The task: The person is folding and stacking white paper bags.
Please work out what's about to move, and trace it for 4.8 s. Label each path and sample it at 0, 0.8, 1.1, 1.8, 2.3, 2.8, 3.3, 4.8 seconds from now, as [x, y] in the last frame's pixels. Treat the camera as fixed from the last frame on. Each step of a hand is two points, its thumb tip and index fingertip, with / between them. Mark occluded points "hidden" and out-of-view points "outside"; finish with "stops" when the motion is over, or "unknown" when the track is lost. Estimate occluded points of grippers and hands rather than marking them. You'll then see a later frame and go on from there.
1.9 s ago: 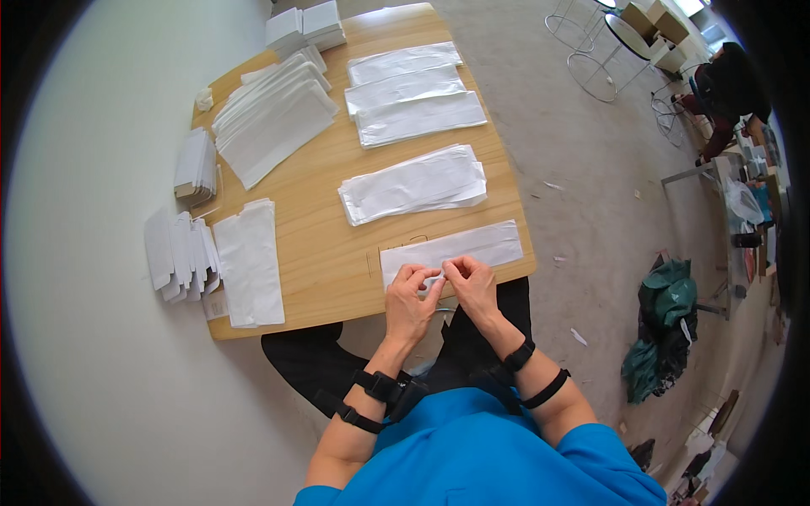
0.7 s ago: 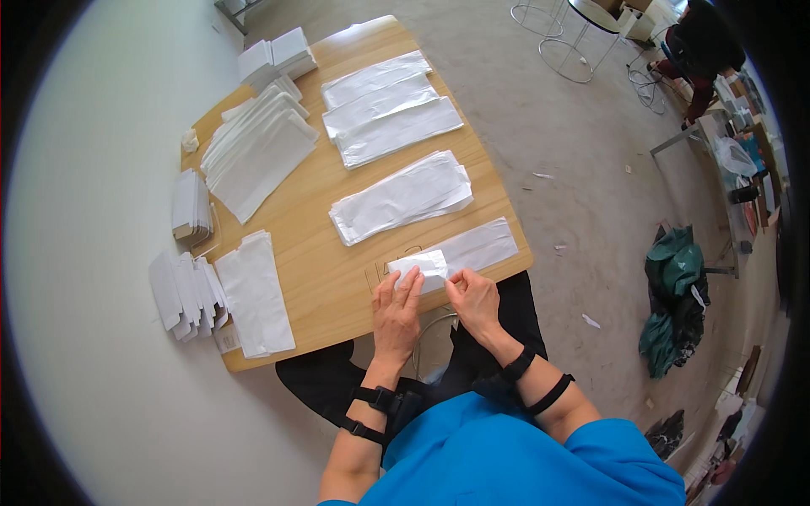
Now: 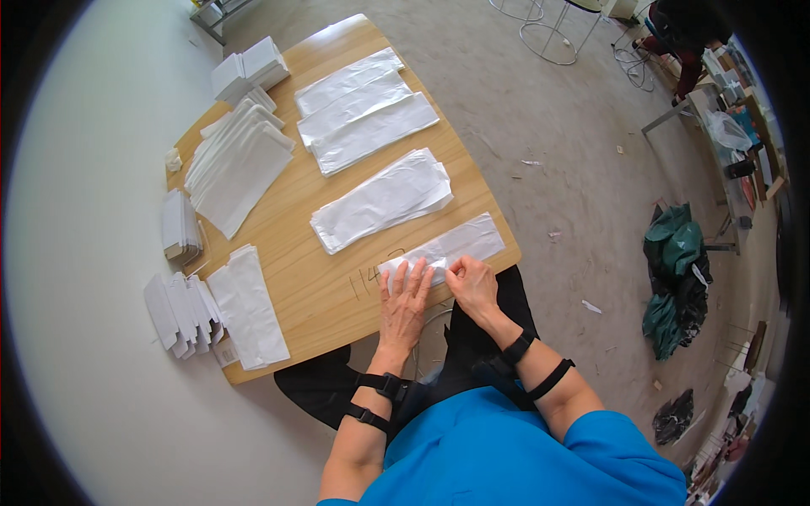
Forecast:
white paper bag: [438, 253] [435, 255] [437, 255] [436, 256] [437, 255] [434, 256] [421, 265] [433, 260]
right hand: [450, 270]/[455, 273] [462, 234]/[451, 230] [468, 242]/[458, 238] [468, 241]/[457, 237] [468, 240]/[458, 237] [436, 252]/[429, 249] stops

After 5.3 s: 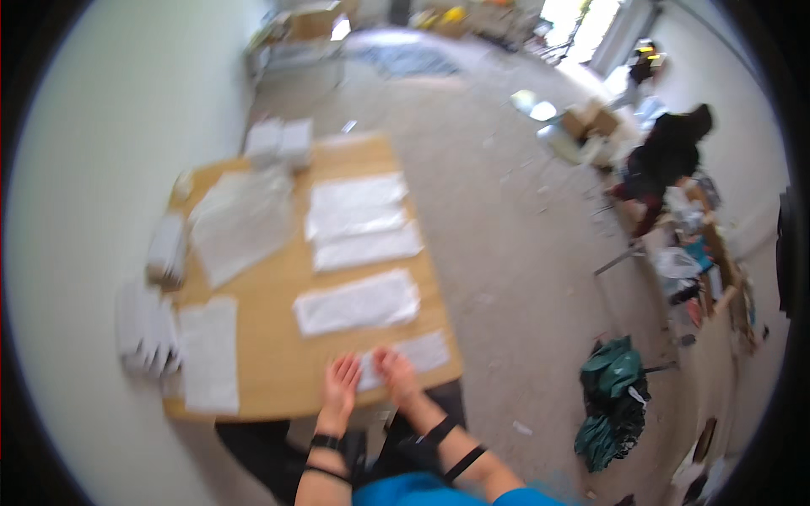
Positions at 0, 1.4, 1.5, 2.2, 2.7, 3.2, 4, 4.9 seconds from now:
white paper bag: [395, 361] [374, 365] [384, 360] [389, 361] [392, 359] [366, 367] [359, 373] [360, 372]
left hand: [327, 360]/[344, 354] [311, 363]/[325, 362] [324, 361]/[335, 359] [329, 361]/[342, 361] [326, 363]/[338, 362] [306, 377]/[283, 361] [351, 415]/[323, 373] [365, 411]/[345, 380]
right hand: [384, 357]/[378, 352] [373, 359]/[369, 361] [392, 359]/[391, 358] [393, 373]/[396, 374] [360, 383]/[365, 380] [351, 396]/[353, 385] [422, 369]/[418, 350] [390, 374]/[382, 367]

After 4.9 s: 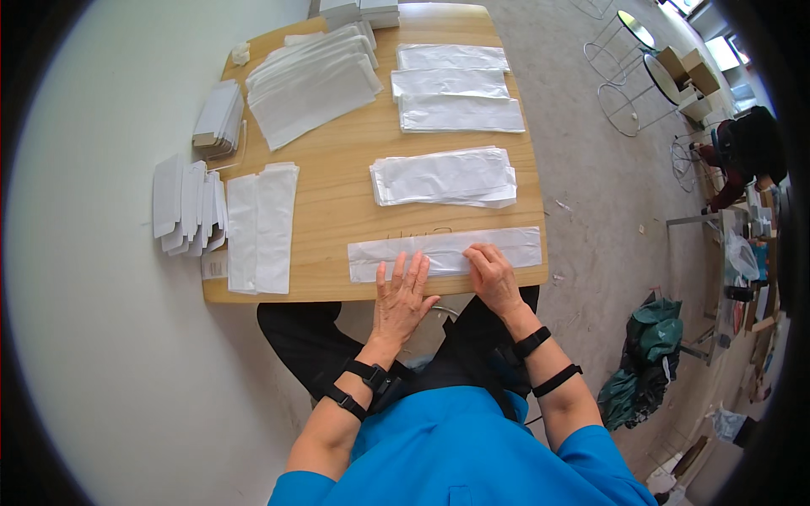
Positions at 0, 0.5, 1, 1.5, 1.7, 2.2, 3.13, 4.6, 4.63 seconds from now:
left hand: [437, 300]/[424, 260] [432, 305]/[423, 266] [429, 307]/[423, 267] [425, 303]/[416, 264] [420, 300]/[409, 259] unknown
right hand: [475, 263]/[469, 253] [446, 270]/[430, 250] [445, 271]/[431, 252] [441, 273]/[429, 253] [439, 275]/[427, 254] [436, 276]/[425, 256] [433, 274]/[422, 253] [425, 256]/[417, 244] [426, 255]/[418, 245]

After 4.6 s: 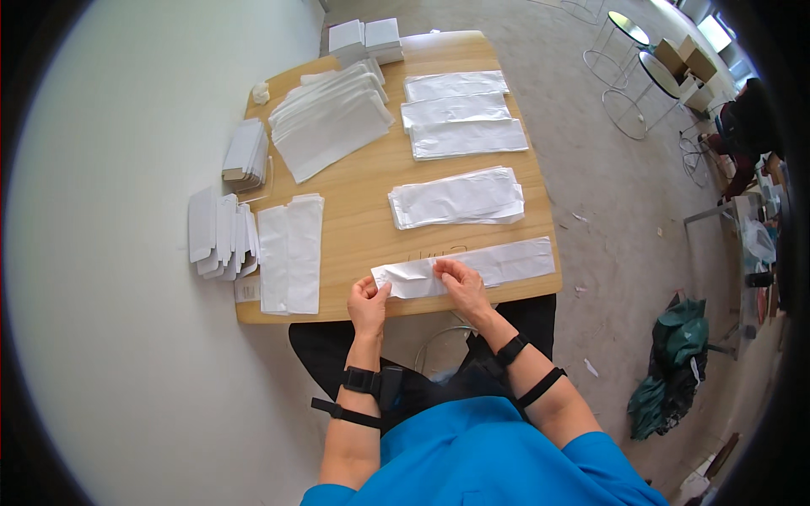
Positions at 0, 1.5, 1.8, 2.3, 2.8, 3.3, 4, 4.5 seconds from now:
white paper bag: [461, 268] [466, 267] [468, 266] [485, 262] stops
left hand: [386, 283]/[372, 279] [402, 278]/[395, 272] [409, 276]/[403, 268] [453, 276]/[447, 267] [461, 290]/[457, 277] [445, 286]/[434, 248] [440, 285]/[436, 262] [425, 265]/[430, 259]
right hand: [445, 273]/[437, 264] [449, 299]/[445, 280] [445, 302]/[441, 285] [469, 294]/[466, 279] [512, 263]/[513, 262] [496, 260]/[506, 257] [503, 262]/[508, 259] [500, 254]/[494, 249]

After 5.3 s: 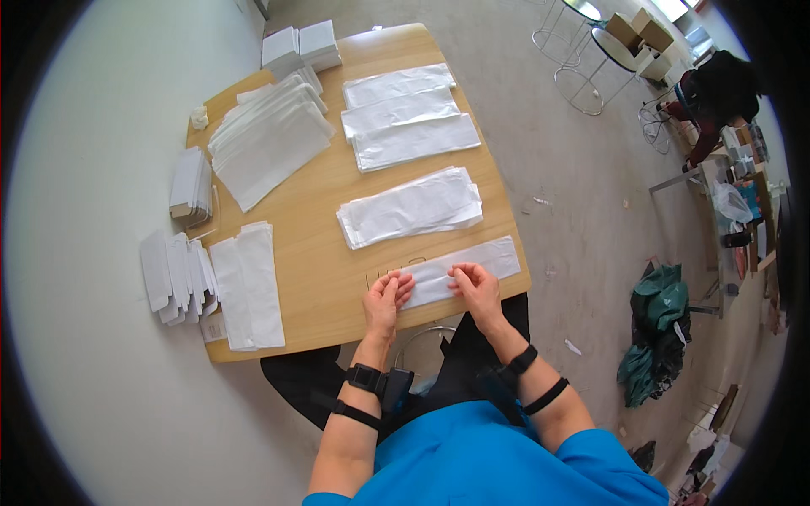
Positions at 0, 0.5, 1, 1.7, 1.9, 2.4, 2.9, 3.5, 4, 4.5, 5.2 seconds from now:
white paper bag: [410, 206] [410, 206] [410, 206] [410, 206] [410, 206] [413, 206] [410, 205] [383, 248] [348, 383] [341, 413] [382, 298]
left hand: [391, 276]/[398, 272] [429, 326]/[404, 277] [431, 328]/[413, 276] [441, 333]/[430, 277] [429, 324]/[413, 272] [396, 305]/[387, 280] [356, 223]/[349, 226] [319, 277]/[328, 269] [313, 384]/[318, 377] [274, 435]/[278, 423] [318, 303]/[318, 306]
right hand: [457, 272]/[454, 268] [456, 293]/[474, 258] [470, 280]/[480, 249] [440, 296]/[433, 247] [443, 299]/[427, 249] [382, 223]/[391, 213] [390, 218]/[394, 216] [455, 229]/[434, 224] [415, 322]/[404, 328] [408, 348]/[378, 361] [441, 281]/[447, 278]

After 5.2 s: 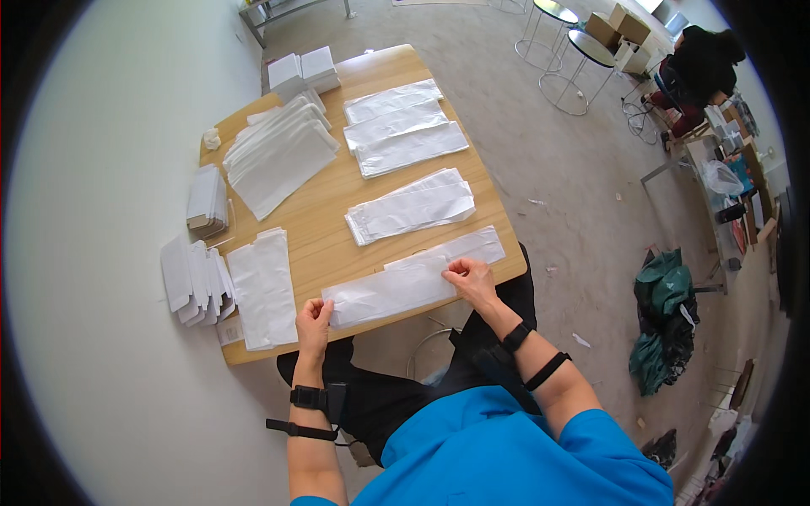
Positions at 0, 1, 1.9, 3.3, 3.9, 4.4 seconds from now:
left hand: [331, 300]/[331, 304] [336, 293]/[331, 299] [431, 280]/[431, 274] [432, 281]/[427, 280] [430, 274]/[424, 276] [427, 271]/[421, 270]
right hand: [443, 273]/[449, 271] [442, 265]/[450, 262] [448, 276]/[457, 269] [444, 278]/[448, 264] [438, 274]/[444, 251] [436, 270]/[445, 249]

